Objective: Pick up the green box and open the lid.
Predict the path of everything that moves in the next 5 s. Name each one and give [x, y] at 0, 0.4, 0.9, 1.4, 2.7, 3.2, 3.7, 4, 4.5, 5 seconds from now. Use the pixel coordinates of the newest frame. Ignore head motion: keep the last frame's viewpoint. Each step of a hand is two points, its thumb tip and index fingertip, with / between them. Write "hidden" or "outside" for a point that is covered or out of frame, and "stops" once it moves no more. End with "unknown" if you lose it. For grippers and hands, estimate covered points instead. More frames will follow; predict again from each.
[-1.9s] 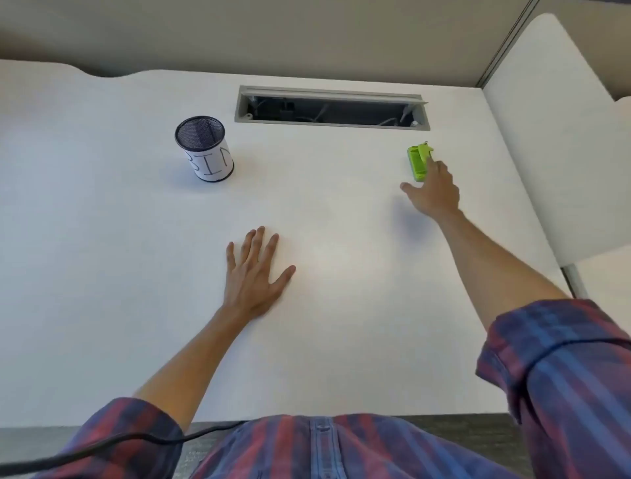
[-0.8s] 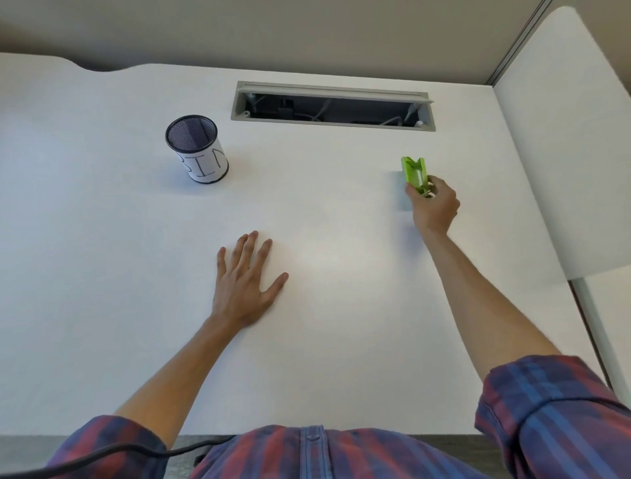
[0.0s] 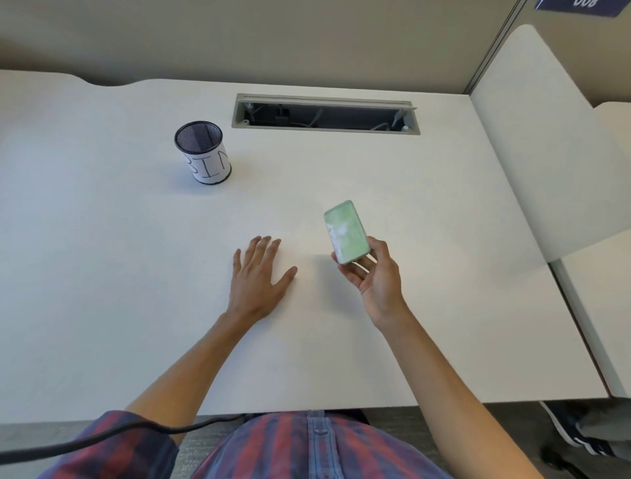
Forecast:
green hole punch (box): [347, 234] [325, 254] [318, 258] [300, 267] [292, 275] [292, 275] [292, 275] [299, 279] stops
translucent plastic lid: [347, 232] [324, 253] [317, 258] [299, 267] [289, 279] [288, 280] [287, 280] [292, 268] [329, 230] [310, 246]
left hand: [291, 266]/[276, 239] [301, 238]/[315, 241] [315, 249]/[322, 241] [287, 239]/[301, 245] [257, 244]/[299, 257] [257, 242]/[299, 253] [261, 239]/[305, 252] [267, 243]/[309, 251] [273, 243]/[309, 258] [271, 242]/[308, 250]
right hand: [363, 240]/[353, 240] [345, 258]/[326, 259] [339, 261]/[326, 252] [314, 276]/[322, 249] [292, 299]/[296, 287] [312, 309]/[305, 290] [320, 298]/[309, 282] [329, 277]/[323, 262] [377, 234]/[363, 225] [356, 251]/[352, 244]

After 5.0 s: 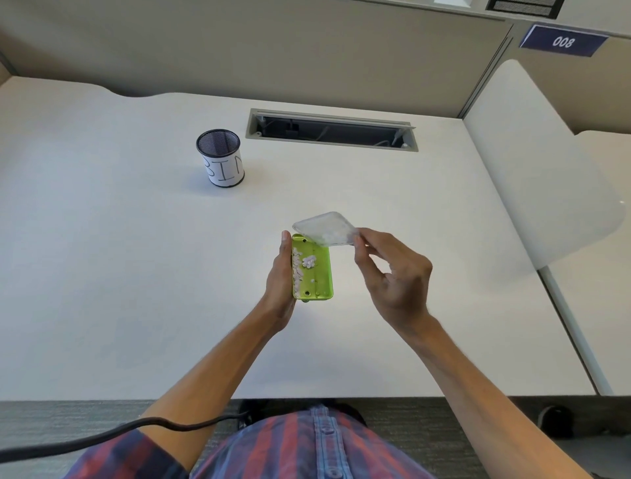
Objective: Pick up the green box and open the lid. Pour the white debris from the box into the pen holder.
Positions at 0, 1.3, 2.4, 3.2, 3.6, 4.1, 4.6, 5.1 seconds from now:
green hole punch (box): [312, 267] [294, 251] [316, 233] [325, 224] [323, 222] [324, 214] [320, 208] [316, 211]
translucent plastic lid: [326, 229] [348, 262] [318, 244] stops
black mesh pen holder with white label: [221, 158] [221, 158] [221, 158] [220, 154] [222, 154] [247, 183] [271, 225] [276, 243]
left hand: [286, 233]/[318, 244] [275, 221]/[295, 235] [277, 190]/[280, 201] [241, 170]/[197, 157] [243, 164]/[213, 157] [267, 196]/[241, 181] [290, 243]/[265, 221] [294, 264]/[270, 237]
right hand: [366, 237]/[361, 232] [377, 268]/[377, 267] [327, 225]/[308, 229] [335, 214]/[317, 216] [333, 214]/[316, 213] [335, 207]/[316, 207] [332, 201]/[314, 203] [328, 206]/[312, 209]

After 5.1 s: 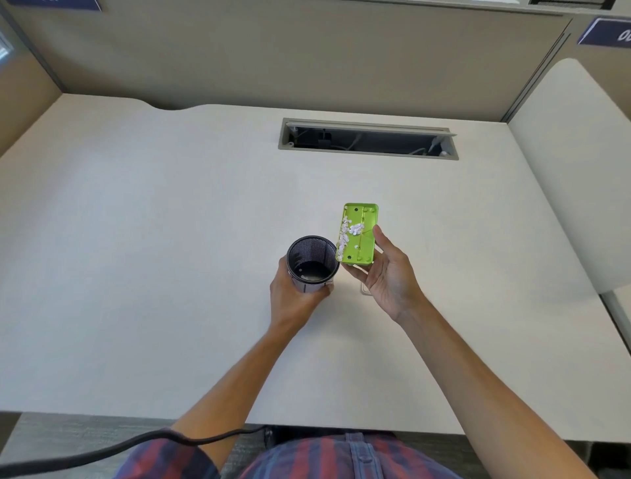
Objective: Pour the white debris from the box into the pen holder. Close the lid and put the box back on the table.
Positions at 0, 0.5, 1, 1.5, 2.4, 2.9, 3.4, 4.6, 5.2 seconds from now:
green hole punch (box): [357, 233] [345, 229] [329, 233] [315, 237] [318, 237] [337, 226] [339, 226] [316, 227] [325, 238]
translucent plastic lid: [367, 288] [367, 288] [367, 288] [367, 288] [367, 288] [367, 288] [367, 288] [385, 282] [386, 279]
left hand: [331, 285]/[305, 256] [328, 294]/[303, 262] [326, 294]/[302, 265] [327, 293]/[302, 264] [302, 307]/[293, 258] [285, 226]/[289, 218] [313, 207]/[329, 197] [325, 221]/[324, 208] [334, 242]/[331, 226]
right hand: [371, 228]/[351, 229] [356, 224]/[347, 223] [330, 229]/[333, 215] [313, 250]/[316, 221] [315, 247]/[322, 220] [351, 218]/[331, 217] [350, 209]/[338, 208] [377, 298]/[386, 268] [378, 293]/[393, 269]

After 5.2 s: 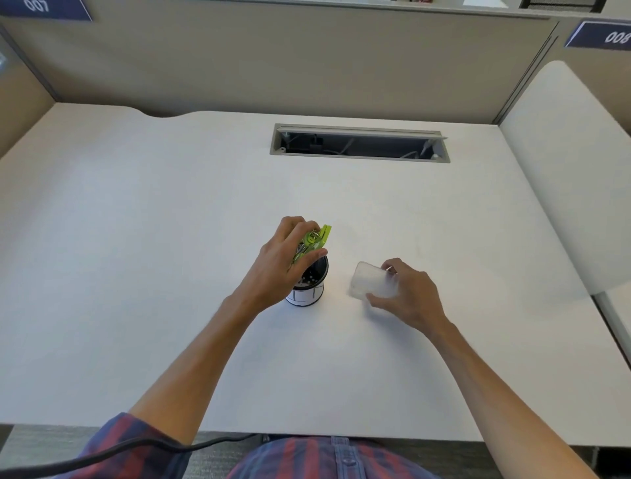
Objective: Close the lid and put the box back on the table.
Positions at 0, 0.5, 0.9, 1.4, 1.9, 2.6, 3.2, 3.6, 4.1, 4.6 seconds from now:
green hole punch (box): [312, 244] [313, 232] [330, 246] [334, 248] [335, 258] [344, 275] [347, 281] [345, 278] [328, 257] [331, 258]
translucent plastic lid: [374, 283] [377, 254] [353, 231] [337, 246] [338, 258] [346, 277] [349, 285] [348, 281] [330, 259] [333, 261]
left hand: [321, 247]/[318, 231] [299, 211]/[304, 211] [317, 224]/[323, 225] [323, 224]/[331, 228] [333, 234]/[341, 233] [341, 256]/[349, 241] [349, 265]/[354, 248] [346, 263]/[348, 253] [327, 242]/[330, 233] [325, 243]/[328, 234]
right hand: [368, 298]/[383, 273] [363, 251]/[364, 244] [351, 229]/[348, 220] [330, 249]/[336, 224] [326, 265]/[335, 238] [342, 236]/[332, 231] [345, 236]/[338, 241] [361, 244]/[355, 248] [352, 276]/[348, 278] [333, 286]/[335, 276]

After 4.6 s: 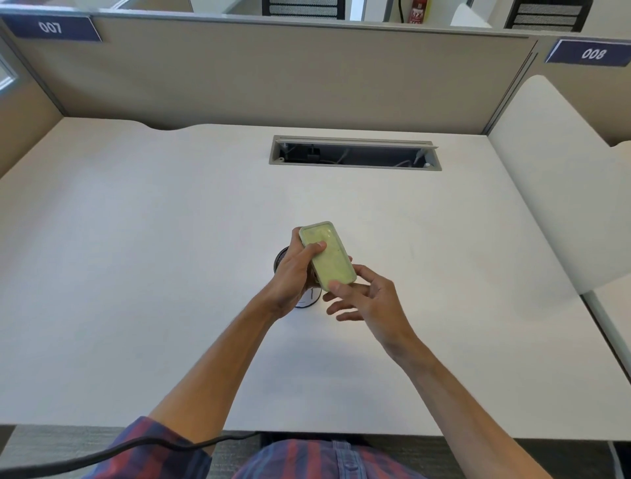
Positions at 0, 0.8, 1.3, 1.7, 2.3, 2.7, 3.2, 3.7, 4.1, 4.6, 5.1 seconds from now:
green hole punch (box): [327, 257] [344, 250] [345, 252] [347, 254] [363, 248] [413, 235] [423, 219] [423, 212] stops
translucent plastic lid: [328, 256] [344, 250] [345, 251] [347, 252] [356, 249] hidden hidden hidden hidden hidden hidden
black mesh pen holder with white label: [299, 278] [299, 278] [299, 278] [299, 278] [299, 278] [306, 272] [309, 262] [310, 252] [307, 252] [292, 238] [274, 199]
left hand: [322, 243]/[324, 236] [324, 235]/[324, 240] [328, 238]/[331, 259] [331, 242]/[335, 259] [330, 242]/[323, 248] [326, 285]/[288, 241] [322, 281]/[290, 239] [325, 274]/[289, 236] [320, 278]/[291, 246] [305, 258]/[280, 232] [286, 218]/[263, 199]
right hand: [329, 282]/[332, 274] [334, 279]/[338, 269] [341, 275]/[340, 269] [361, 252]/[340, 251] [366, 253]/[365, 239] [406, 242]/[416, 235] [419, 231]/[433, 224] [419, 222]/[436, 216] [399, 242]/[420, 226] [369, 285]/[380, 262] [380, 272]/[401, 250]

